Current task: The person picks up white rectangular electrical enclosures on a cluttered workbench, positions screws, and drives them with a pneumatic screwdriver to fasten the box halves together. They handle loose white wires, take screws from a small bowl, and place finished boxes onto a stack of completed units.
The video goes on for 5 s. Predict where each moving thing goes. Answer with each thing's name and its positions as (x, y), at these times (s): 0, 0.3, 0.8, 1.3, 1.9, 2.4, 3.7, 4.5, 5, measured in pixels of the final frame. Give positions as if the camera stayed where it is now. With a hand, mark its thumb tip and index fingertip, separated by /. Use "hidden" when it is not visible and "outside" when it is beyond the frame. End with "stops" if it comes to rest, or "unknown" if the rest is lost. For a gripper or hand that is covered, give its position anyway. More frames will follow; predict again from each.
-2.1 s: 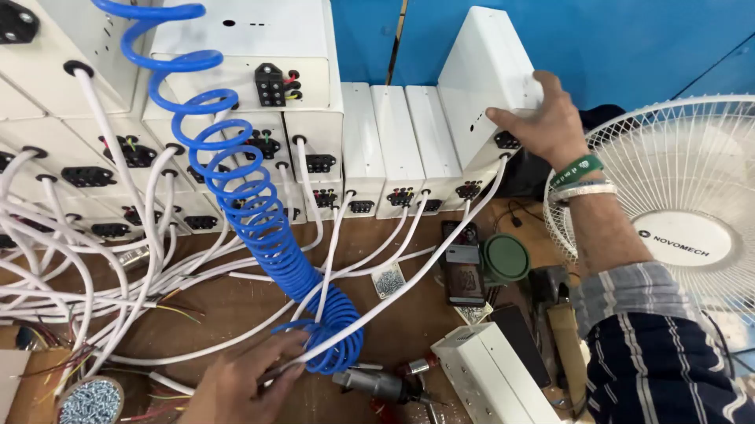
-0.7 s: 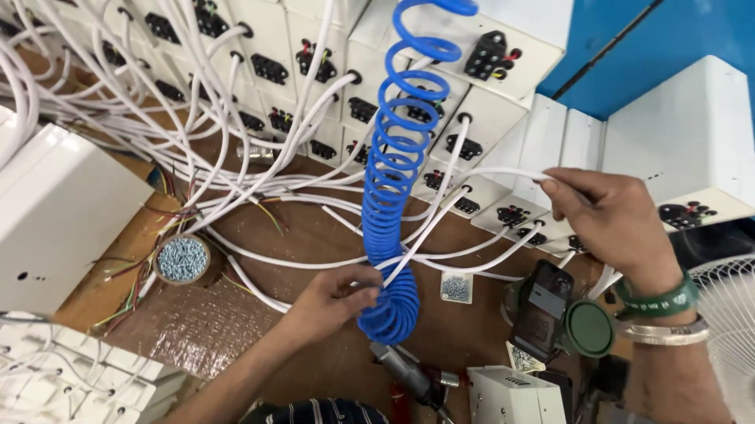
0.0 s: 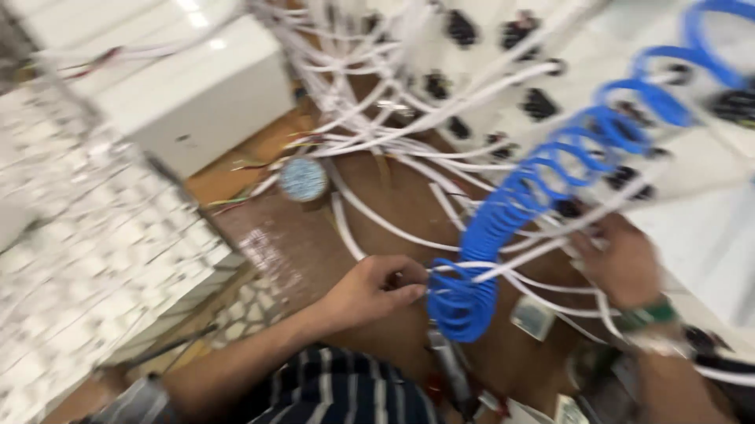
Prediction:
white enclosure with short cable: (206, 100) (206, 100) (246, 115) (246, 139) (294, 277) (341, 280) (343, 295) (344, 300) (358, 303)
red-headed mallet: (480, 418) (480, 418) (480, 418) (480, 418) (480, 418) outside outside outside outside
left hand: (417, 291)/(421, 280) (324, 230)/(326, 217) (198, 127)/(169, 72) (203, 141)/(181, 96) (256, 311)/(309, 261) (319, 321)/(361, 275) (341, 376)/(374, 308) (339, 375)/(373, 310) (338, 358)/(371, 295)
right hand: (571, 235)/(589, 220) (586, 253)/(608, 242) (352, 246)/(363, 217) (268, 310)/(288, 288) (308, 345)/(342, 331) outside outside outside (361, 419)/outside

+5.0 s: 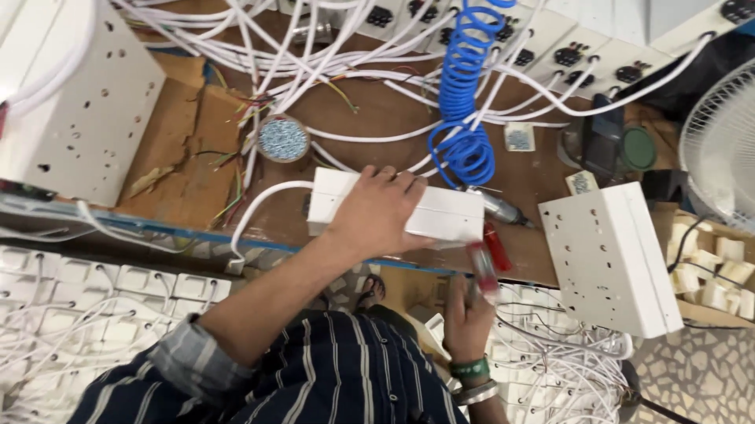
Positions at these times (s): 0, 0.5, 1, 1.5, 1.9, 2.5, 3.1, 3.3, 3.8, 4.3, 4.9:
red-headed mallet: (479, 280) (362, 275) (383, 259) (527, 249) (525, 197) hidden hidden hidden hidden (545, 195) (545, 195)
silver pneumatic screwdriver: (500, 208) (500, 208) (500, 208) (500, 208) (500, 208) (500, 208) (500, 208) (500, 208) (500, 208) (500, 208) (478, 200)
left hand: (429, 246)/(416, 183) (294, 175)/(317, 175) (296, 174)/(320, 171) (297, 170)/(320, 175) (286, 172)/(302, 171) (306, 194)/(289, 178) (270, 152)/(275, 149) (269, 153)/(275, 152) (246, 129)/(241, 114) (252, 247)/(257, 234) (330, 256)/(333, 239)
right hand: (461, 285)/(460, 305) (369, 290)/(368, 300) (391, 274)/(389, 283) (523, 271)/(535, 263) (519, 232)/(530, 213) (467, 195)/(483, 164) (475, 199)/(495, 175) (487, 198)/(508, 179) (483, 179)/(496, 159) (540, 213)/(556, 205) (480, 213)/(495, 180)

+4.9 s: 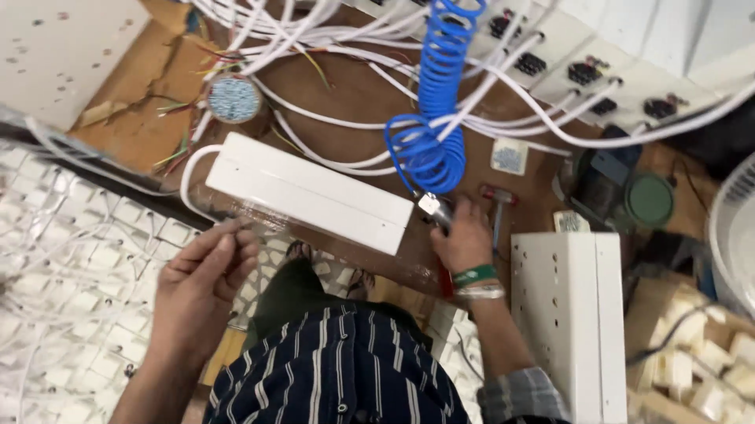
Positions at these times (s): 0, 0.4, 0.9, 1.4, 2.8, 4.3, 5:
white enclosure with short cable: (310, 193) (310, 193) (310, 193) (310, 193) (310, 193) (284, 191) (299, 189)
silver pneumatic screwdriver: (439, 213) (499, 174) (487, 219) (425, 208) (185, 186) (152, 137) (136, 118)
blue coiled air hose: (441, 88) (434, 78) (411, 93) (384, 97) (263, 67) (274, 47) (261, 44)
left hand: (225, 239)/(237, 222) (246, 272)/(259, 256) (316, 288)/(322, 277) (302, 276)/(312, 262) (201, 233)/(214, 222) (200, 188)/(189, 179) (211, 178)/(199, 168)
right hand: (440, 228)/(464, 195) (490, 186)/(505, 151) (448, 209)/(447, 172) (399, 181)/(393, 156) (219, 164)/(247, 150) (181, 118)/(197, 90) (168, 117)/(182, 91)

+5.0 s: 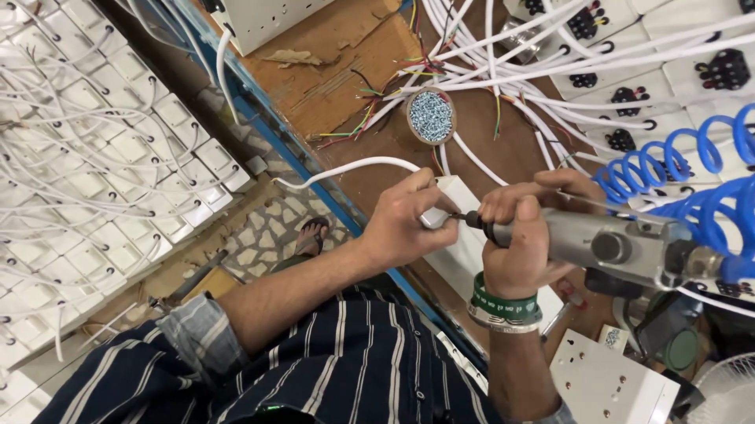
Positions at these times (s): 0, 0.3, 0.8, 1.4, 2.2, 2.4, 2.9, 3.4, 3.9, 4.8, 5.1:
white enclosure with short cable: (484, 253) (483, 251) (486, 253) (489, 244) (489, 244) (489, 244) (489, 244) (475, 242) (469, 235) (469, 250) (470, 250)
silver pneumatic screwdriver: (590, 241) (596, 235) (600, 244) (678, 261) outside outside outside (736, 423) (711, 411) (674, 387) (663, 386)
blue coiled air hose: (631, 177) (619, 169) (614, 171) (629, 203) (683, 285) (684, 288) (672, 272) (667, 267) (672, 247) (649, 229) (628, 233)
left hand: (450, 222)/(452, 211) (453, 226)/(453, 214) (455, 228)/(452, 214) (413, 205)/(421, 180) (553, 379)/(560, 372) (551, 365)/(557, 358) (553, 352)/(564, 347) (565, 333)/(613, 293) (557, 321)/(593, 264) (560, 332)/(594, 269) (553, 323)/(588, 266)
right hand: (531, 200)/(550, 179) (532, 199)/(550, 179) (530, 205)/(546, 190) (735, 247)/(716, 223) outside/(729, 405) outside/(733, 396) outside/(741, 374) (695, 385)/(709, 351) (673, 378)/(669, 342) (654, 368)/(644, 356) (652, 363)/(620, 362)

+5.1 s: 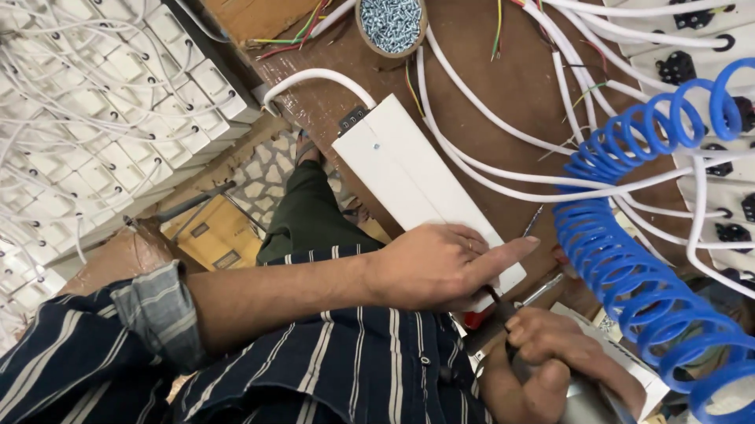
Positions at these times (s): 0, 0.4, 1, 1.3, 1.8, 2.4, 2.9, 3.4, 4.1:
white enclosure with short cable: (425, 198) (427, 198) (430, 203) (427, 202) (419, 190) (410, 167) (416, 163) (414, 162) (430, 204)
silver pneumatic screwdriver: (566, 395) (569, 389) (565, 389) (565, 393) (600, 423) (580, 406) (592, 372) (579, 353) (531, 283)
blue coiled air hose: (587, 194) (586, 191) (586, 191) (586, 191) (595, 198) (560, 214) (549, 209) (560, 212) (620, 174)
left hand: (480, 294)/(529, 232) (482, 291)/(531, 233) (487, 291)/(537, 237) (487, 292)/(535, 237) (473, 299)/(528, 229) (461, 277)/(518, 215) (455, 276)/(509, 219) (447, 284)/(506, 230) (438, 232)/(459, 170)
right hand: (557, 366)/(533, 354) (530, 355)/(527, 353) (552, 358)/(538, 356) (557, 378)/(552, 364) (548, 343)/(582, 335) (521, 308)/(559, 304) (538, 291)/(567, 280) (514, 281)/(583, 255) (505, 277)/(552, 281)

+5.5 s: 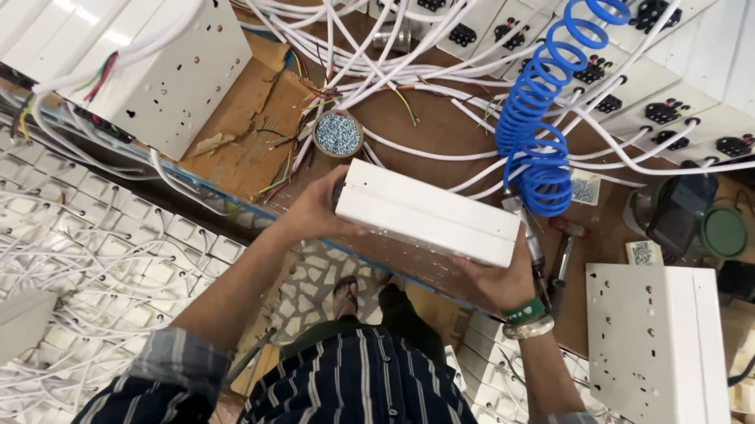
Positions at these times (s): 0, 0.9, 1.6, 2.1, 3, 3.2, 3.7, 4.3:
white enclosure with short cable: (427, 214) (441, 213) (422, 214) (411, 218) (415, 211) (417, 210) (419, 208) (403, 213)
red-headed mallet: (566, 250) (566, 250) (617, 224) (427, 108) (524, 148) (549, 181) (540, 189) (332, 120)
left hand: (363, 232)/(365, 170) (402, 191)/(389, 158) (447, 259)/(422, 181) (436, 257)/(409, 185) (455, 261)/(433, 197) (456, 257)/(441, 193) (461, 257)/(441, 188) (427, 252)/(397, 179)
right hand: (452, 260)/(495, 214) (553, 239)/(533, 219) (590, 263)/(613, 273) (435, 158)/(433, 123) (548, 198)/(554, 161) (579, 230)/(580, 197) (560, 236)/(573, 208) (355, 112)/(323, 101)

